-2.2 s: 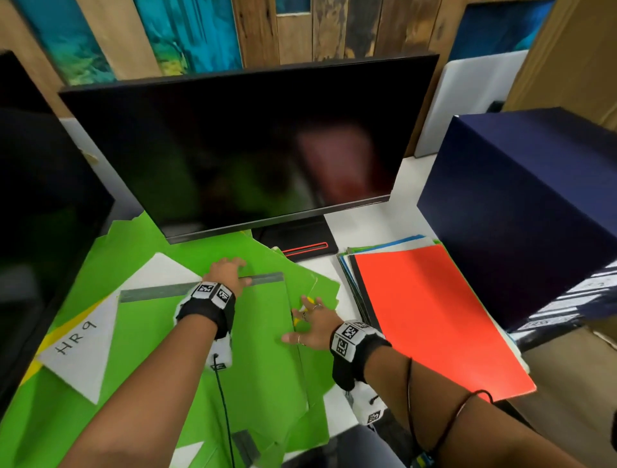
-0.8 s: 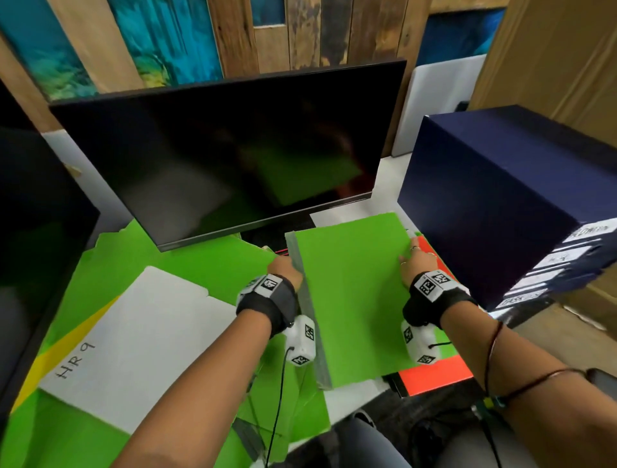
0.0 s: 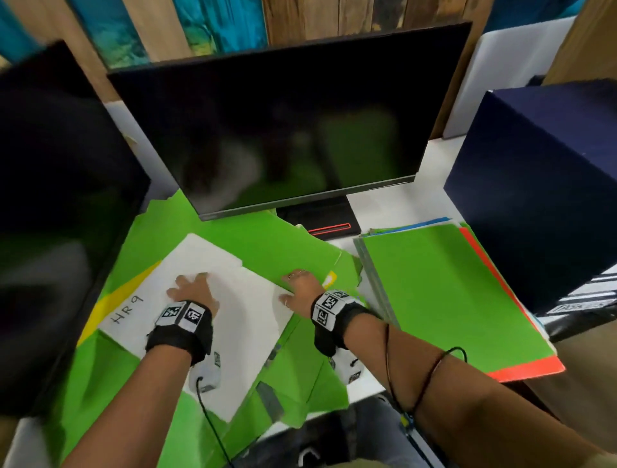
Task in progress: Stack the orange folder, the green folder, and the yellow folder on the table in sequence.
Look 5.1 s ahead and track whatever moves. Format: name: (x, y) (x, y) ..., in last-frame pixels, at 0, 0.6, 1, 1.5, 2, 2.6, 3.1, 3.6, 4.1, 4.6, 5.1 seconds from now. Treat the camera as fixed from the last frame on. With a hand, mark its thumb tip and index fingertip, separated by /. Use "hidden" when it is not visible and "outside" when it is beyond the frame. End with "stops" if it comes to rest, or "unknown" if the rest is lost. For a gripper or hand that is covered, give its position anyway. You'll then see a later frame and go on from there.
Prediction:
white folder marked HR 9: (207, 314) (228, 289) (355, 277) (442, 307) (445, 298) stops
bunch of glossy green folders with grey spines: hidden hidden (237, 284) (237, 284) (255, 294) (255, 298) (282, 294) (278, 248) (289, 285) (279, 284) (277, 243)
left hand: (218, 300)/(203, 276) (216, 302)/(161, 286) (306, 279)/(296, 262) (337, 281)/(332, 253) (243, 307)/(192, 284) (246, 317)/(201, 283) (228, 277)/(189, 259) (225, 184)/(187, 163) (274, 161)/(297, 112) (259, 159)/(246, 98) (217, 150)/(194, 123)
right hand: (280, 292)/(286, 275) (307, 269)/(315, 253) (416, 266)/(422, 252) (408, 292)/(429, 259) (314, 269)/(340, 251) (307, 230)/(330, 237) (341, 229)/(343, 232) (357, 198)/(369, 201) (319, 211)/(301, 233) (311, 211)/(292, 226) (329, 185)/(330, 197)

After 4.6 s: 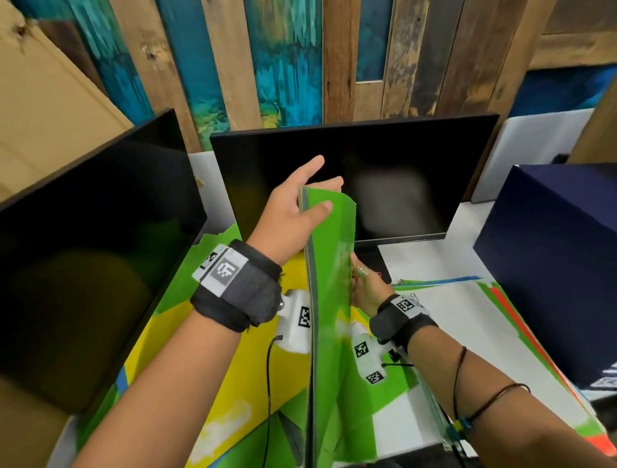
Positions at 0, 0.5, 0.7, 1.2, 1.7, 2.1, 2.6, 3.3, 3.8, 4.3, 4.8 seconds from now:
bunch of glossy green folders with grey spines: (330, 314) (326, 279) (355, 271) (454, 339) (476, 333) stops
yellow folder: (231, 371) (231, 371) (231, 371) (231, 371) (261, 342) (284, 332) (298, 329) (294, 318) (303, 278) (323, 268) (315, 250)
left hand: (325, 207)/(320, 161) (286, 198)/(269, 176) (322, 256)/(297, 234) (398, 330)/(388, 317) (291, 334)/(284, 300) (326, 343)/(272, 314) (277, 362)/(275, 319) (275, 385)/(263, 303) (261, 274)/(220, 263) (262, 219)/(261, 213) (262, 221)/(260, 207)
right hand: (351, 256)/(332, 268) (369, 234)/(368, 245) (397, 229)/(413, 241) (461, 282)/(503, 279) (366, 305)/(367, 294) (356, 310)/(370, 306) (362, 301)/(369, 287) (371, 293)/(370, 285) (361, 255)/(364, 255) (366, 258)/(363, 253) (309, 255)/(303, 251)

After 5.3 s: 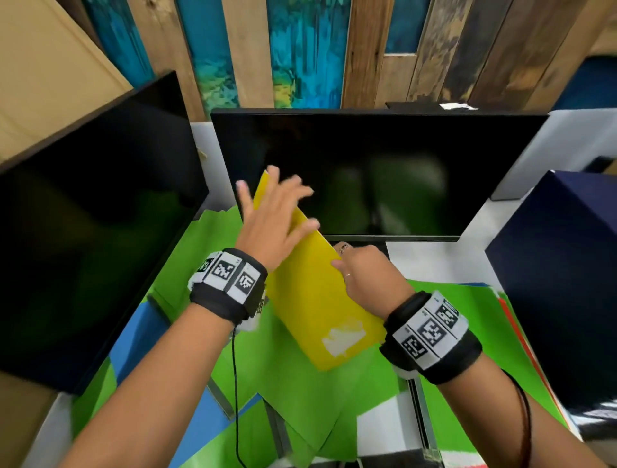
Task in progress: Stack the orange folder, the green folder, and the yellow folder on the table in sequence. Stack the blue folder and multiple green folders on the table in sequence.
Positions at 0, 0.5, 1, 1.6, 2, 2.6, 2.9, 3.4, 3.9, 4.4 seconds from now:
yellow folder: (313, 290) (311, 252) (383, 303) (485, 352) (477, 350) stops
bunch of green folders with grey spines: (294, 371) (294, 371) (294, 371) (294, 371) (328, 334) (297, 341) (299, 347) (290, 326) (302, 282) (312, 278)
left hand: (314, 218)/(309, 188) (287, 204)/(284, 201) (322, 273)/(321, 270) (391, 342)/(381, 322) (293, 325)/(277, 275) (284, 292)/(276, 273) (318, 267)/(305, 253) (324, 244)/(327, 196) (321, 184)/(326, 154) (323, 161)/(325, 144)
right hand: (329, 259)/(333, 257) (373, 235)/(392, 232) (402, 271)/(457, 261) (407, 311)/(442, 290) (345, 296)/(359, 277) (315, 293)/(336, 274) (313, 290)/(328, 270) (316, 257)/(340, 227) (361, 226)/(361, 240) (375, 224)/(362, 239)

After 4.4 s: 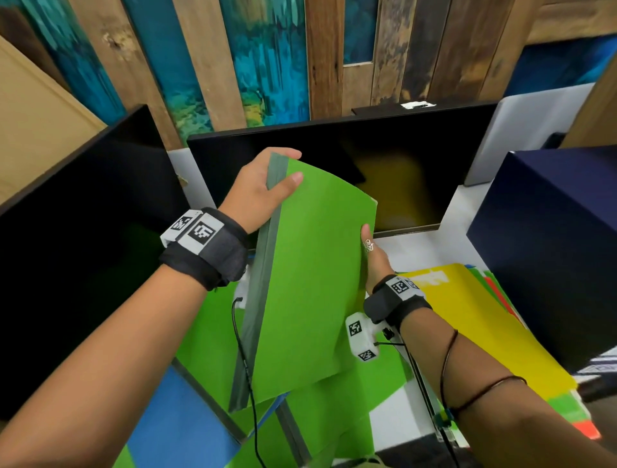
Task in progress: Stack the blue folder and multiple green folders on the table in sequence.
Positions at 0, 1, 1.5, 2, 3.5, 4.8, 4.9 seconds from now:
bunch of green folders with grey spines: (304, 280) (416, 329) (470, 329) (458, 330) hidden hidden hidden
green folder with small white mark: (209, 298) (209, 298) (209, 298) (252, 340) (469, 338) stops
blue folder labelled ADMIN: (183, 425) (183, 425) (183, 425) (183, 425) (281, 340) (266, 433) (263, 433)
left hand: (299, 171)/(299, 156) (381, 323)/(374, 317) (308, 316)/(318, 298) (232, 361)/(168, 368) (276, 345)/(242, 306) (244, 295)/(234, 310) (208, 295)/(223, 305)
right hand: (358, 223)/(348, 240) (417, 280)/(447, 261) (394, 303)/(394, 288) (290, 328)/(305, 311) (338, 316)/(344, 305) (265, 305)/(265, 305) (263, 290)/(260, 298)

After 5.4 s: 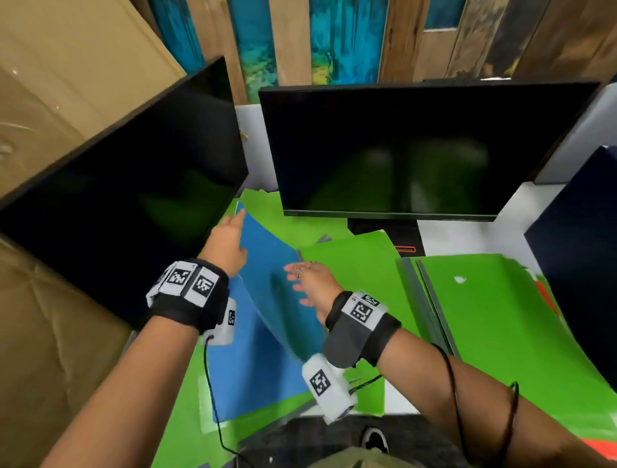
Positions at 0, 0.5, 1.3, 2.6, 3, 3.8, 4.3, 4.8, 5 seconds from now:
blue folder labelled ADMIN: (270, 314) (265, 320) (312, 257) (508, 317) (538, 321) (526, 317) stops
bunch of green folders with grey spines: (366, 275) (366, 275) (366, 275) (366, 275) (372, 290) (363, 289) (378, 282) (396, 238) (433, 241)
left hand: (239, 246)/(239, 207) (243, 289)/(209, 246) (296, 254)/(291, 237) (438, 330)/(412, 291) (330, 278)/(311, 247) (344, 250)/(327, 230) (364, 213)/(376, 168) (355, 166)/(347, 136) (377, 219)/(370, 193)
right hand: (289, 270)/(278, 268) (303, 311)/(332, 298) (347, 247)/(340, 234) (468, 285)/(503, 275) (433, 302)/(459, 284) (354, 277)/(365, 281) (381, 243)/(382, 256) (443, 220)/(436, 246) (487, 213)/(493, 235)

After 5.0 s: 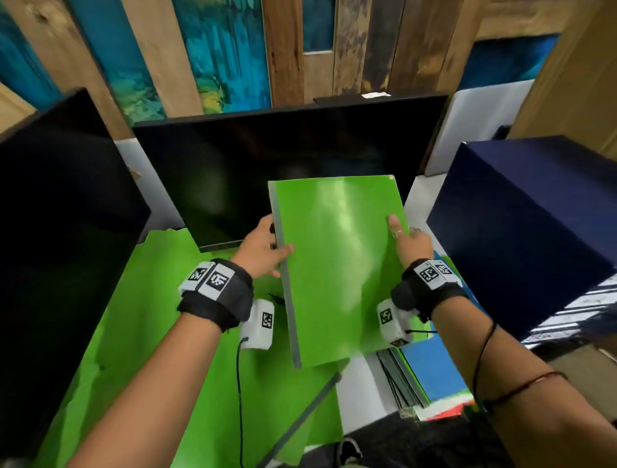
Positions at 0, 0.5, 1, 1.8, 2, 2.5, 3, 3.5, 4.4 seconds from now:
bunch of green folders with grey spines: (342, 265) (424, 309) (440, 305) (466, 298) (466, 298) hidden hidden hidden hidden
green folder with grey spine: (260, 396) (260, 396) (270, 367) (326, 302) (368, 299) (420, 289) (437, 307) (431, 316) (431, 316)
bunch of green folders with black scribble: hidden (274, 328) (274, 328) (274, 328) (274, 328) (274, 328) (274, 328) (283, 339) (227, 302)
left hand: (294, 243)/(282, 217) (378, 316)/(357, 308) (260, 332)/(230, 301) (276, 292)/(234, 255) (295, 308)/(284, 293) (345, 297)/(327, 270) (344, 291)/(327, 260) (245, 332)/(226, 296) (245, 270)/(238, 247)
right hand: (390, 216)/(401, 232) (415, 265)/(445, 251) (374, 317)/(395, 284) (390, 278)/(397, 273) (437, 298)/(439, 301) (415, 322)/(453, 292) (392, 328)/(408, 302) (279, 334)/(293, 285) (251, 287)/(276, 232)

